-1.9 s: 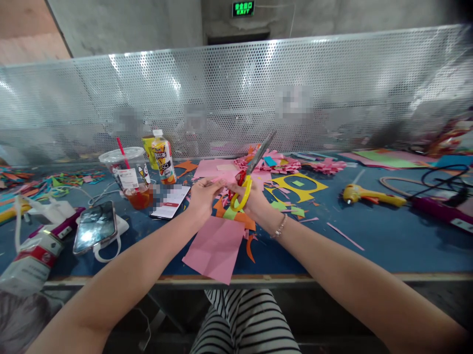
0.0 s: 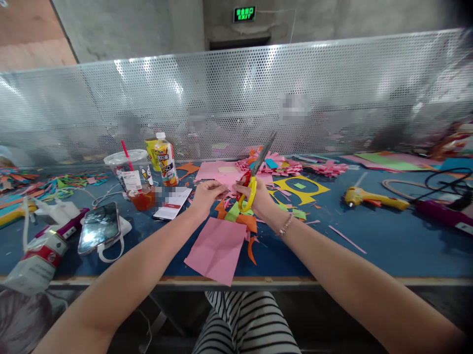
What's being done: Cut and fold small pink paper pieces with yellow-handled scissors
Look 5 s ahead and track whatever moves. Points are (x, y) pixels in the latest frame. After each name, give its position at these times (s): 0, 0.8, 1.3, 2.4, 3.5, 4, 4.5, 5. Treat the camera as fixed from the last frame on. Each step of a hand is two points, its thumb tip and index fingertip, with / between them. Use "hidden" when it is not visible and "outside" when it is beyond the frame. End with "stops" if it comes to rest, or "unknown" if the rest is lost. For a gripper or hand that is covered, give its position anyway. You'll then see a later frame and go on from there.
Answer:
yellow-handled scissors: (253, 174) (247, 178) (245, 178) (230, 191) stops
small folded pink paper: (228, 187) (223, 185) (226, 186) (198, 167) (199, 167) (199, 167) (199, 166) (202, 169)
left hand: (229, 185)/(225, 189) (220, 178)/(220, 183) (230, 186)/(225, 191) (213, 172)/(209, 174) (212, 172)/(208, 174) (207, 170)/(206, 172) (208, 169)/(207, 172) (213, 173)/(212, 177)
right hand: (233, 184)/(244, 184) (224, 189)/(236, 189) (227, 188)/(238, 188) (223, 196)/(229, 201) (222, 195)/(231, 205) (220, 194)/(227, 206) (222, 193)/(231, 214) (224, 191)/(225, 207)

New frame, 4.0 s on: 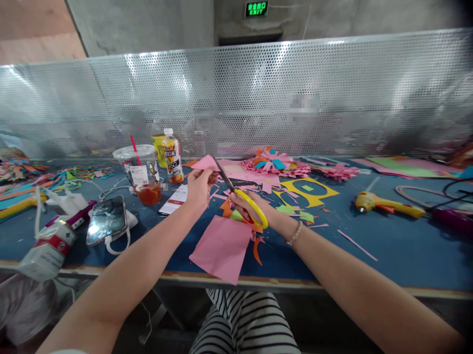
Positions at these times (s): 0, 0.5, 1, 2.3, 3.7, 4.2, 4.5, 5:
yellow-handled scissors: (236, 192) (235, 192) (237, 191) (237, 189) hidden (254, 176) (257, 174) (271, 171)
small folded pink paper: (206, 164) (207, 164) (209, 167) (213, 170) (226, 181) (236, 187) (237, 179) (241, 178)
left hand: (214, 168)/(213, 170) (216, 167)/(214, 170) (220, 171)/(219, 175) (225, 175)/(225, 178) (231, 186)/(229, 191) (225, 193)/(225, 194) (234, 190)/(231, 184) (238, 192)/(240, 180)

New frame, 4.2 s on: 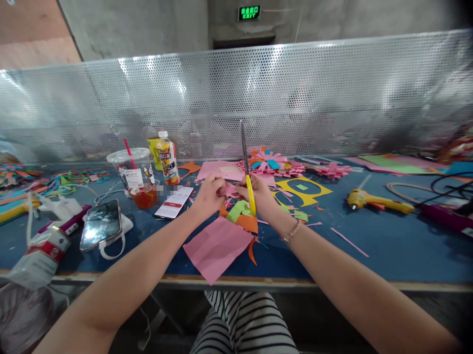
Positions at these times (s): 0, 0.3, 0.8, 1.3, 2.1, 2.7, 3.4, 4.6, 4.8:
yellow-handled scissors: (248, 176) (251, 174) (263, 171) (263, 171) (253, 173) (251, 172) (235, 190) stops
small folded pink paper: (231, 188) (232, 180) (235, 179) (234, 184) (225, 184) (227, 185) (211, 173) stops
left hand: (220, 194)/(220, 195) (229, 191)/(226, 185) (233, 192)/(235, 181) (228, 188)/(233, 185) (228, 185)/(225, 182) (233, 191)/(229, 192) (215, 169)/(216, 178) (216, 174)/(212, 173) (215, 173)/(211, 173)
right hand: (232, 186)/(242, 184) (238, 184)/(247, 180) (236, 180)/(248, 180) (237, 182)/(248, 180) (233, 184)/(246, 182) (234, 182)/(244, 182) (228, 192)/(239, 203) (228, 196)/(235, 200) (228, 197)/(235, 200)

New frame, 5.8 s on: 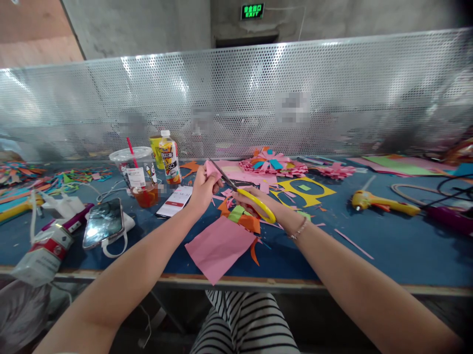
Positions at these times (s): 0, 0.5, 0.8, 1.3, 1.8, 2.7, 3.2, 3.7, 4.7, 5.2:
small folded pink paper: (212, 170) (212, 171) (212, 170) (215, 170) (215, 170) (216, 172) (215, 173) (216, 173) (226, 183) (221, 182)
left hand: (217, 173)/(213, 172) (215, 173)/(214, 174) (215, 171)/(213, 174) (217, 173)/(215, 176) (216, 173)/(214, 177) (218, 174)/(216, 180) (218, 173)/(217, 179) (222, 175)/(220, 181) (230, 181)/(226, 188) (224, 181)/(223, 186)

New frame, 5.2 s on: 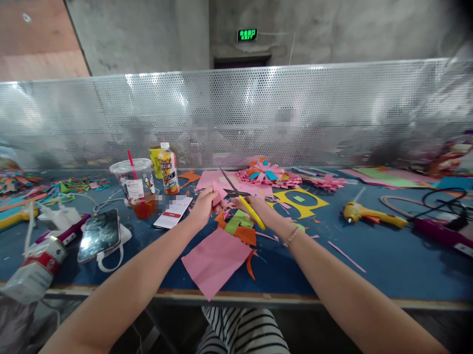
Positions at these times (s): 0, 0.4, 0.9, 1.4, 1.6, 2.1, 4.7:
yellow-handled scissors: (240, 198) (255, 218) (255, 218) (255, 218) (255, 218) (248, 210) (272, 208)
small folded pink paper: (218, 194) (222, 196) (231, 196) (229, 196) (226, 197) (218, 195) (222, 193)
left hand: (221, 193)/(220, 197) (224, 197)/(223, 194) (231, 202)/(228, 199) (233, 201)/(231, 202) (228, 197)/(225, 199) (220, 198)/(219, 194) (222, 193)/(217, 200)
right hand: (233, 204)/(242, 212) (238, 198)/(239, 196) (229, 202)/(236, 207) (231, 202)/(233, 205) (238, 200)/(231, 198) (250, 210)/(256, 211) (234, 199)/(233, 198)

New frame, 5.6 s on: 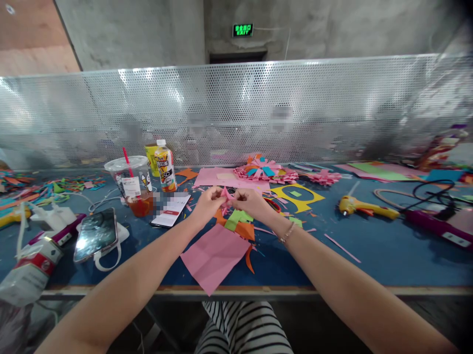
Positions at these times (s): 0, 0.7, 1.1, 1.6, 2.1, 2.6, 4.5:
yellow-handled scissors: (269, 205) (269, 205) (269, 205) (251, 202) (249, 196) (239, 196) hidden
small folded pink paper: (226, 196) (227, 188) (231, 191) (219, 189) (213, 190) (212, 181) (209, 182)
left hand: (228, 198)/(228, 196) (229, 197)/(226, 187) (223, 187)/(228, 189) (225, 194)/(221, 195) (215, 183)/(216, 187) (218, 183)/(219, 189) (218, 186)/(219, 186)
right hand: (228, 201)/(237, 205) (231, 196)/(234, 192) (233, 196)/(237, 193) (253, 205)/(258, 200) (251, 199)/(261, 200) (232, 202)/(238, 205) unknown

